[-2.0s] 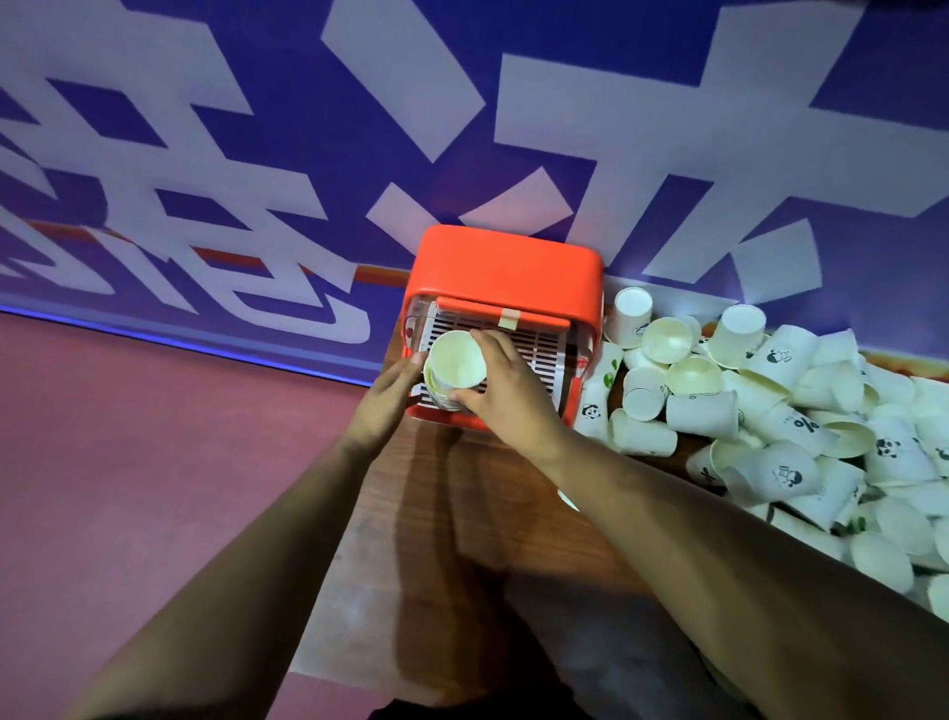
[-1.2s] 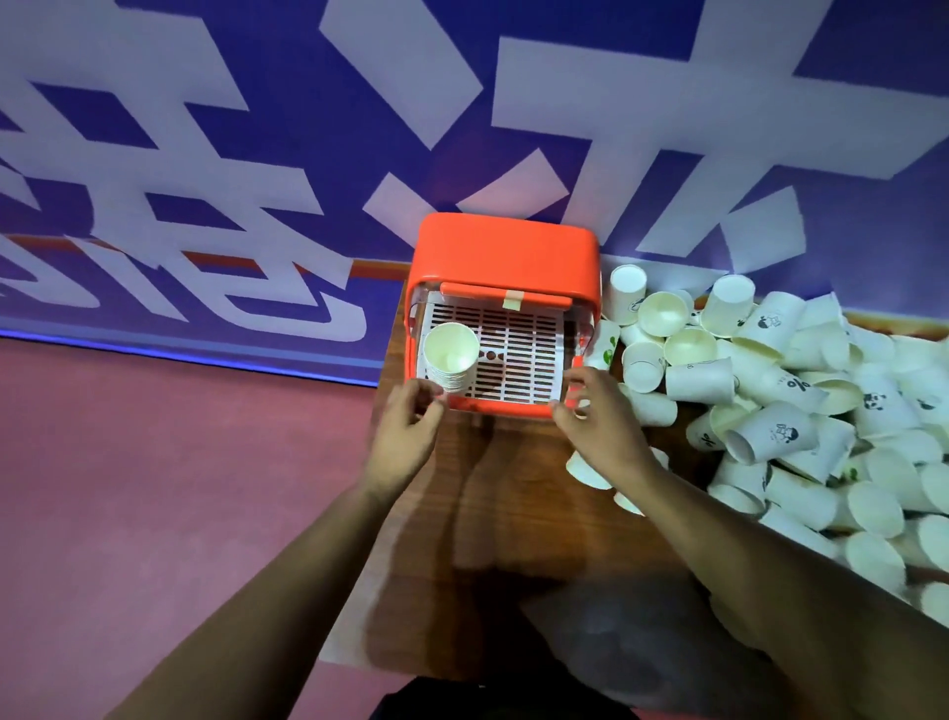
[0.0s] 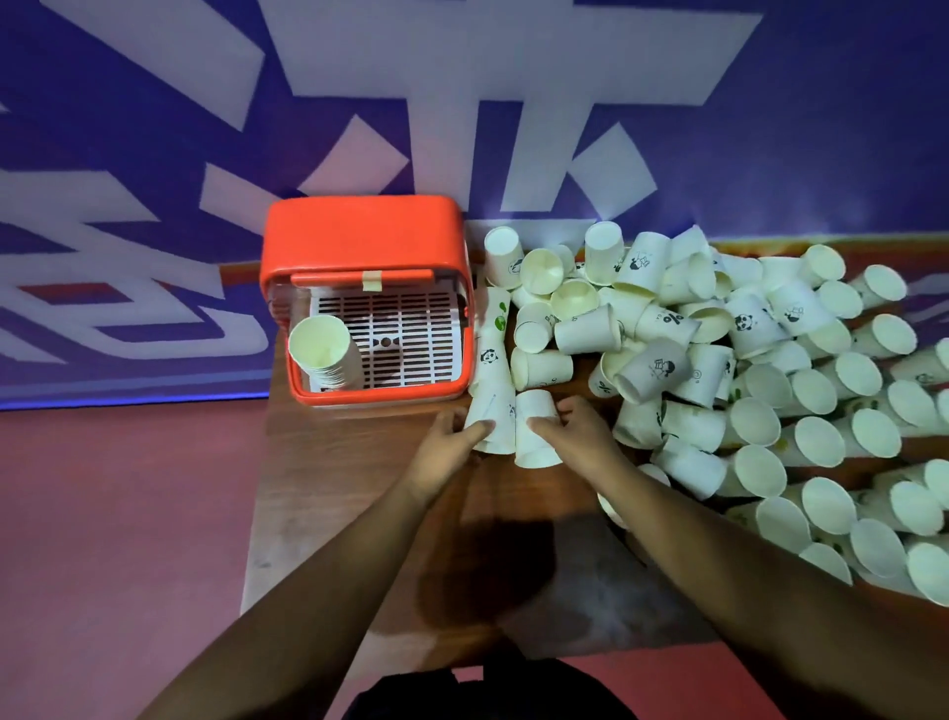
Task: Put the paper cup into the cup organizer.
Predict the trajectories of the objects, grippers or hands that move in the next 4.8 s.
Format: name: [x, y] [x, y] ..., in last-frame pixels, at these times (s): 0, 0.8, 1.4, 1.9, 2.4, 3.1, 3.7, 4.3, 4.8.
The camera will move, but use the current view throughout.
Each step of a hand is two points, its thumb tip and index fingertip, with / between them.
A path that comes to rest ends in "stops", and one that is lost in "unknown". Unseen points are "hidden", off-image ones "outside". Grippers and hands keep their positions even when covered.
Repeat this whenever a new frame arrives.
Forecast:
white paper cup: [320, 343] [320, 343] [320, 343] [320, 343] [320, 343] [324, 319] [316, 298] hidden hidden
stack of nested paper cups: [334, 367] [334, 367] [334, 367] [334, 367] [334, 367] [330, 339] [321, 309] stops
white paper cup: [492, 417] [390, 376] [410, 359] [424, 356] [424, 356] hidden hidden hidden hidden
paper cup with yellow star: [537, 428] [477, 375] [471, 339] [439, 328] [433, 345] [409, 344] [377, 339] [374, 349] [372, 347]
left hand: [493, 422]/[478, 419] [406, 389]/[358, 347] [422, 373]/[392, 341] [380, 407]/[373, 387] [345, 390]/[291, 347] [345, 361]/[304, 315] [336, 317]/[311, 314] [321, 332]/[316, 325] [354, 359]/[355, 338]
right hand: [530, 416]/[556, 406] [482, 356]/[485, 346] [470, 336]/[486, 345] [441, 348]/[465, 299] [426, 370]/[444, 314] [399, 368]/[420, 314] [366, 366]/[390, 325] [367, 378]/[390, 326] [375, 372]/[386, 330]

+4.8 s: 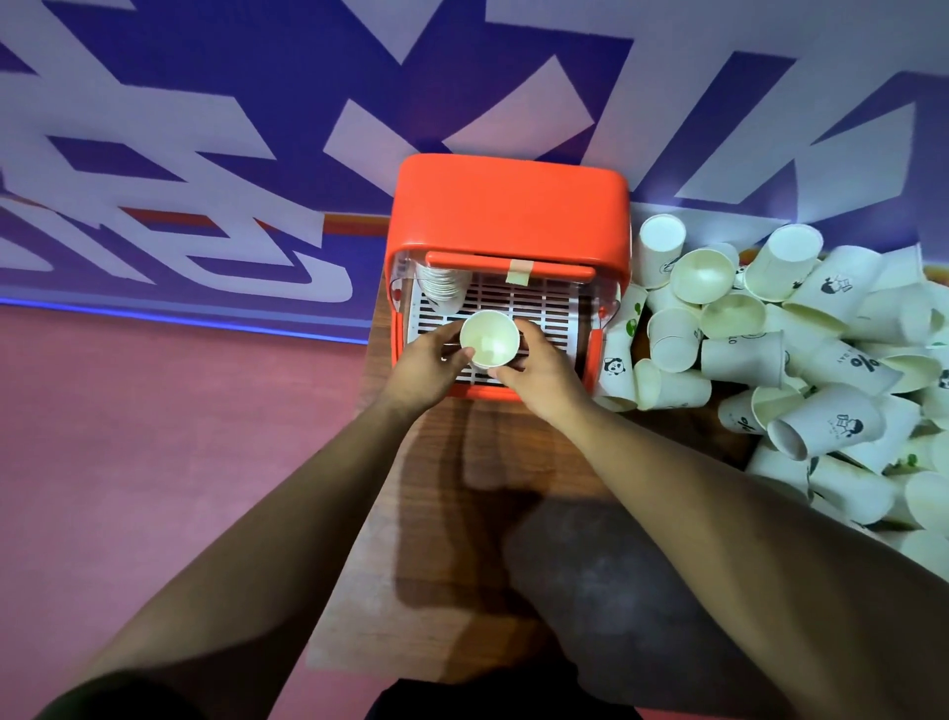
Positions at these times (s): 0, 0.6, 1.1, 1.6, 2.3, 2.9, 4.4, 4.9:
paper cup with deer print: [673, 338] [673, 338] [676, 339] [692, 349] [591, 412] [504, 344] hidden hidden
paper cup with black cartoon print: [826, 422] [826, 422] [818, 421] [818, 423] [650, 371] [520, 324] [492, 351] [492, 351]
paper cup with hello print: [672, 386] [672, 386] [672, 386] [672, 386] [672, 386] [672, 386] [695, 432] [694, 436]
left hand: [471, 352]/[472, 326] [609, 406]/[609, 401] [698, 366]/[690, 321] [695, 373]/[678, 333] [613, 440]/[585, 402] [485, 342]/[497, 301] [687, 453]/[678, 419] [693, 467]/[686, 412]
right hand: [492, 371]/[508, 322] [716, 417]/[731, 393] [849, 429]/[889, 411] [864, 423]/[867, 439] [677, 374]/[689, 380] [505, 365]/[546, 291] [797, 499]/[818, 467] [797, 460]/[807, 436]

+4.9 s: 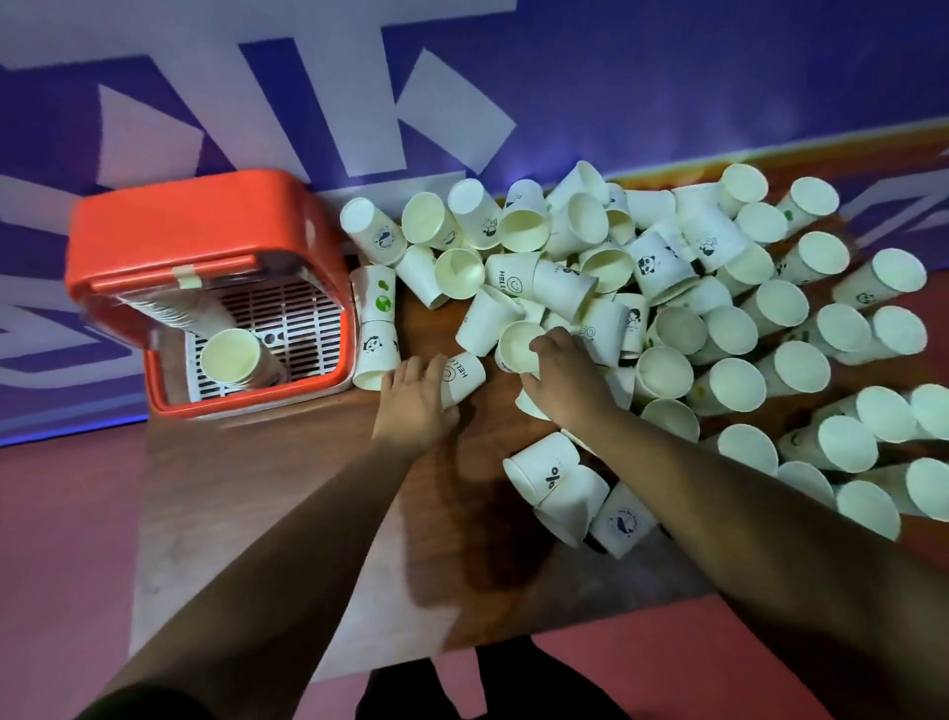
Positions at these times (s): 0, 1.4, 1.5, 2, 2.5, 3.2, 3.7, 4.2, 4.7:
paper cup with hello print: [457, 380] [178, 356] [190, 356] [169, 367] hidden hidden hidden hidden hidden
paper cup with percent-like logo: [522, 349] [256, 316] [248, 322] [204, 344] [230, 356] stops
white paper cup with dark print: [572, 505] [572, 505] [572, 505] [572, 505] [572, 505] [572, 505] [572, 505] [576, 502] [532, 490]
left hand: [455, 407]/[439, 360] [223, 370]/[183, 338] [237, 377]/[200, 339] [163, 369]/[176, 357] [198, 372]/[204, 350] [285, 441]/[285, 431] [545, 511]/[527, 474] [591, 533]/[555, 488] [537, 521]/[508, 484]
right hand: [529, 371]/[539, 348] [246, 318]/[272, 292] [235, 327]/[266, 294] [183, 367]/[208, 315] [211, 380]/[233, 313] [463, 426]/[482, 383] [629, 552]/[646, 518] [632, 518]/[630, 538] [603, 526]/[611, 528]

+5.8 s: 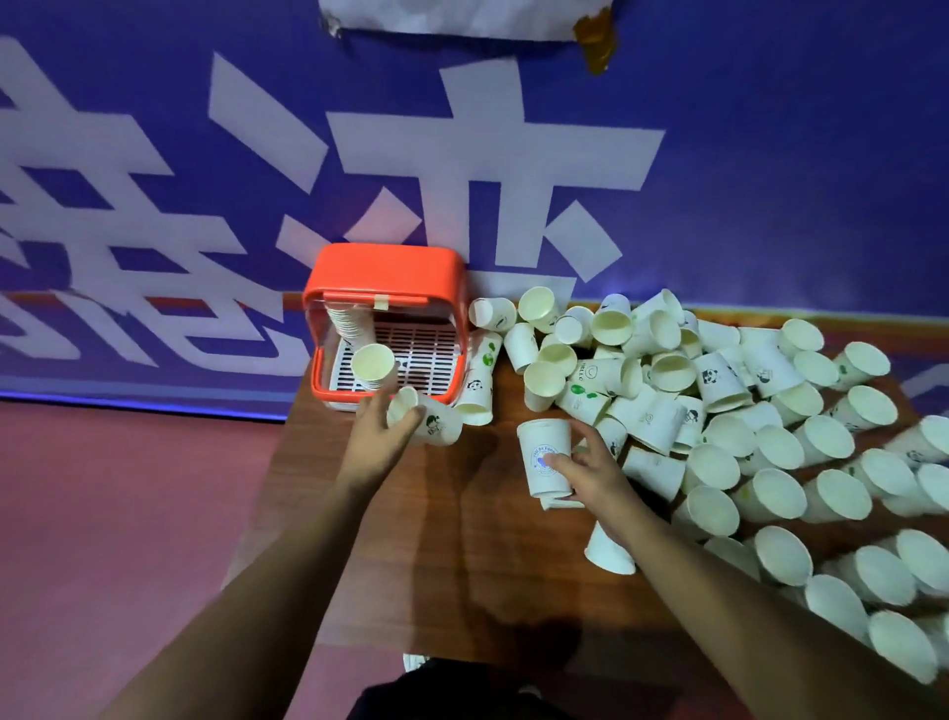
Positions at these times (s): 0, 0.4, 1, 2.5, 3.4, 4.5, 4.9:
white paper cup with dark print: [426, 417] [339, 338] [356, 343] hidden hidden hidden hidden
paper cup with blue round logo: [546, 456] [468, 401] [407, 376] [374, 360] [374, 360] [374, 360] hidden
paper cup with percent-like logo: [580, 504] [580, 504] [580, 504] [580, 504] [575, 499] [336, 341] [371, 351]
paper cup with panda print: [611, 546] [611, 546] [611, 546] [611, 546] [618, 527] [436, 356] [416, 335]
left hand: [423, 403]/[404, 385] [355, 336]/[327, 320] [387, 352]/[387, 345] [385, 398]/[381, 387] [566, 516]/[552, 474] [353, 347]/[323, 319] [388, 367]/[369, 336]
right hand: [543, 458]/[562, 422] [466, 405]/[486, 365] [400, 387]/[413, 353] [488, 391]/[492, 380] [601, 539]/[636, 515] [431, 367]/[466, 338] [414, 343]/[444, 313]

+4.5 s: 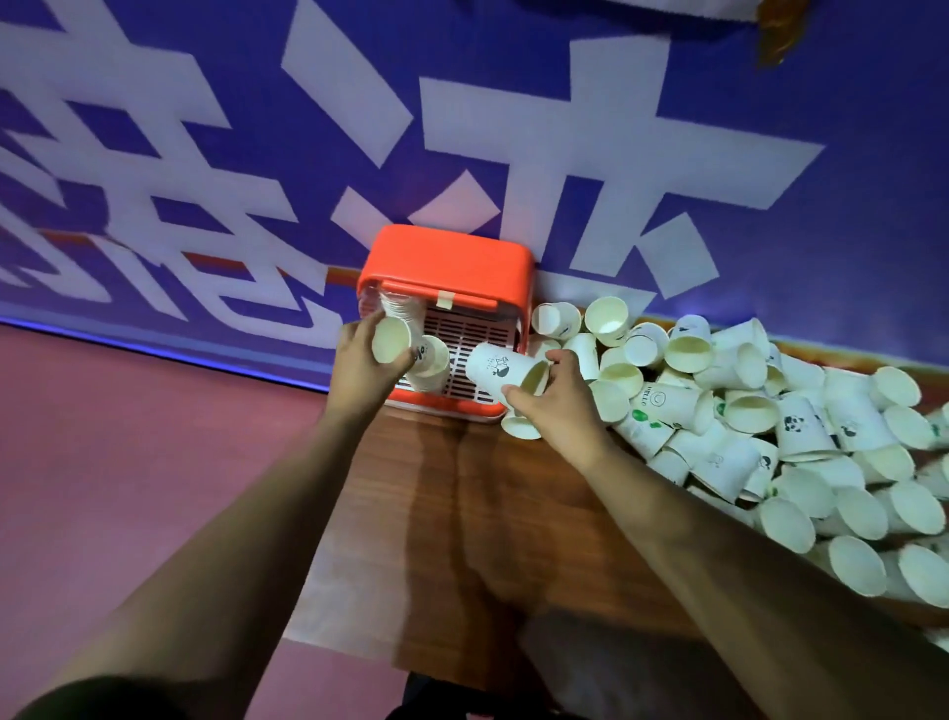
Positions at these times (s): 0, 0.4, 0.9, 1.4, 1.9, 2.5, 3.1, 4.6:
paper cup with percent-like logo: [397, 343] [428, 352] [407, 357] hidden hidden hidden hidden hidden
paper cup with panda print: [506, 373] [482, 343] [427, 340] [422, 352] [422, 356] [422, 356] [422, 356] hidden
white paper cup: [607, 402] [607, 402] [607, 402] [607, 402] [607, 402] [604, 400] [594, 404] [421, 352]
white paper cup with smiley print: [691, 410] [691, 410] [691, 410] [691, 410] [691, 410] [691, 410] [698, 408] [505, 352]
left hand: [415, 351]/[384, 315] [445, 372]/[426, 333] [390, 339]/[397, 323] [403, 359]/[407, 345] [408, 385]/[404, 371] [612, 420]/[583, 380] [616, 419]/[593, 385] [433, 366]/[407, 323]
right hand: [502, 388]/[542, 356] [485, 356]/[518, 324] [421, 364]/[443, 312] [426, 377]/[434, 325] [486, 395]/[504, 356] [661, 442]/[702, 419] [693, 415]/[695, 424] [495, 353]/[530, 324]

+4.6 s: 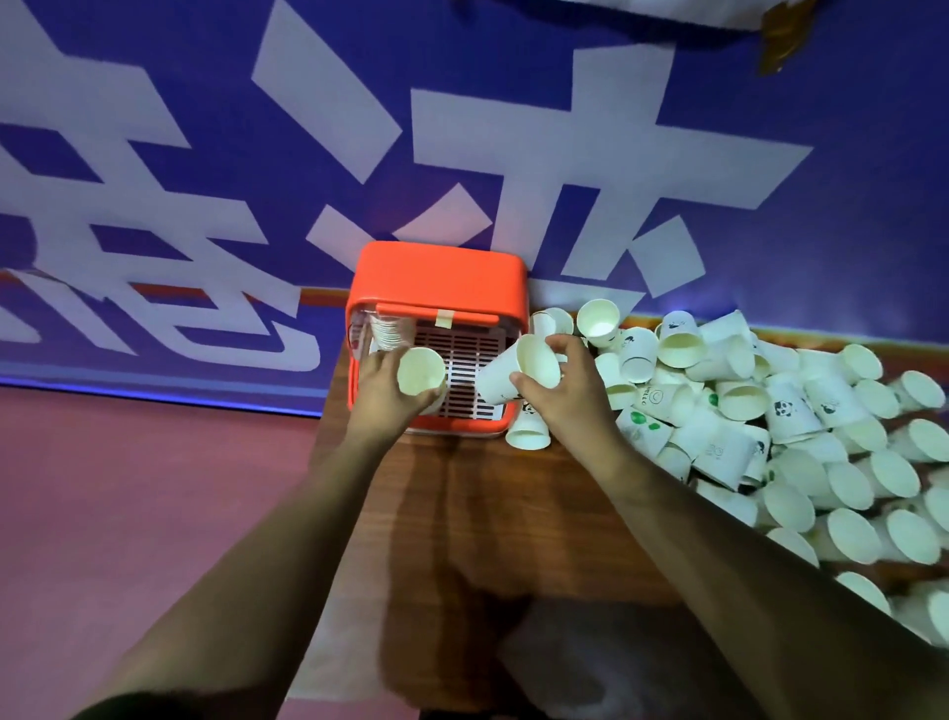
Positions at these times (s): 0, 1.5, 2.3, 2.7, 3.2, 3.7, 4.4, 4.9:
white paper cup with smiley print: [517, 370] [424, 373] [424, 373] [424, 373] [424, 373] hidden hidden hidden
paper cup with panda print: [528, 426] [528, 426] [544, 421] [551, 475] [525, 487] [442, 390] [426, 372] [414, 384]
white paper cup: [665, 473] [665, 473] [657, 471] [630, 498] [615, 517] [559, 433] [501, 388] [427, 358]
left hand: [440, 390]/[406, 346] [460, 396]/[466, 391] [557, 449]/[553, 424] [550, 492]/[562, 455] [540, 513]/[517, 460] [455, 396]/[417, 364] [435, 394]/[407, 351] [395, 376]/[401, 356]
right hand: [511, 373]/[543, 340] [543, 414]/[548, 413] [651, 475]/[663, 459] [635, 536]/[627, 476] [604, 524]/[625, 483] [550, 432]/[570, 403] [492, 391]/[516, 362] [415, 382]/[439, 337]

